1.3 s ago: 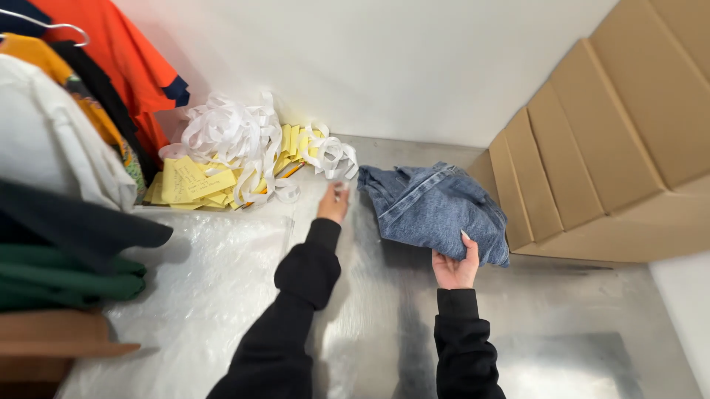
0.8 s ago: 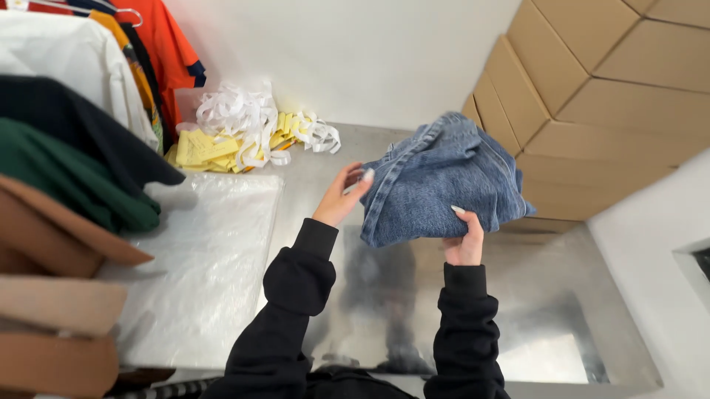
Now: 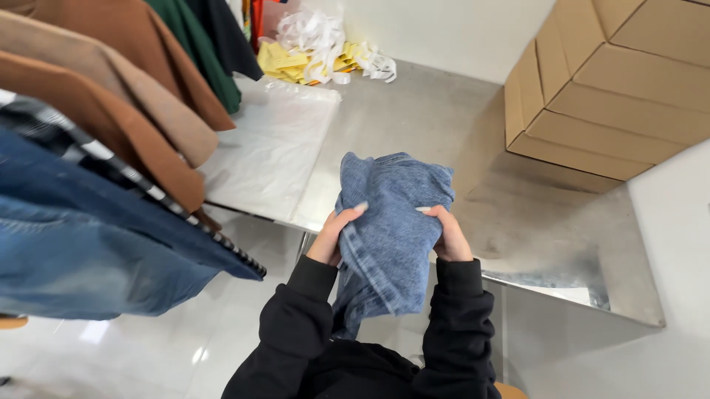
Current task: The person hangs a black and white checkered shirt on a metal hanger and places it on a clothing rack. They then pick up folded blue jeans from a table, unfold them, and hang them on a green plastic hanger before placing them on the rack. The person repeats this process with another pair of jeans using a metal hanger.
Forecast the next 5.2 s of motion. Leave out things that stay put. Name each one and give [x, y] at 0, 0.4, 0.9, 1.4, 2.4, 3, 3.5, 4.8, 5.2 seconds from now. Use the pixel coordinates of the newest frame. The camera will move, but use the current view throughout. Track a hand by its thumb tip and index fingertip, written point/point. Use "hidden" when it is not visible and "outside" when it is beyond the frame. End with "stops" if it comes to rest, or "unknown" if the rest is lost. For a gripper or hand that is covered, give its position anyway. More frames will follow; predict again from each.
blue denim jeans: [390, 231] [363, 219] [306, 255] [260, 267] [228, 315] [203, 272] [255, 293] [329, 294] [256, 327]
left hand: [371, 204]/[367, 192] [342, 276]/[322, 206] [294, 306]/[285, 235] [243, 295]/[229, 271] [210, 301]/[207, 289] [227, 293]/[216, 283] [224, 295]/[228, 290] [195, 242]/[198, 248] [82, 326]/[85, 336]
right hand: [425, 210]/[422, 210] [403, 199]/[399, 201] [348, 222]/[354, 227] [305, 242]/[300, 254] [233, 301]/[241, 263] [178, 314]/[220, 262] [296, 282]/[290, 287] [455, 217]/[456, 221] [362, 224]/[365, 231]

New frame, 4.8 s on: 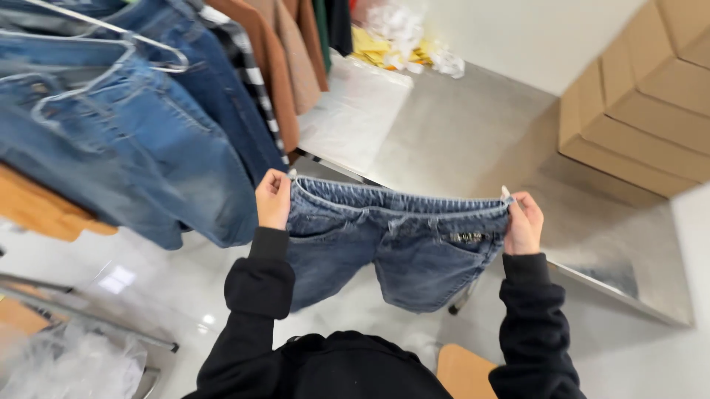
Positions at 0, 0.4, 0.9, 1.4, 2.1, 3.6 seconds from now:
blue denim jeans: [390, 242] [335, 250] [221, 295] [146, 311] [147, 278] [367, 277]
silver metal hanger: outside outside outside outside outside [343, 197]
left hand: [286, 178]/[289, 183] [206, 219]/[209, 226] [172, 235]/[171, 244] [121, 222]/[122, 221] [102, 198]/[101, 205] [269, 185]/[221, 170]
right hand: [509, 194]/[510, 198] [432, 184]/[433, 190] [214, 223]/[202, 213] [85, 218]/[86, 231] [156, 164]/[153, 195] [494, 251]/[469, 261]

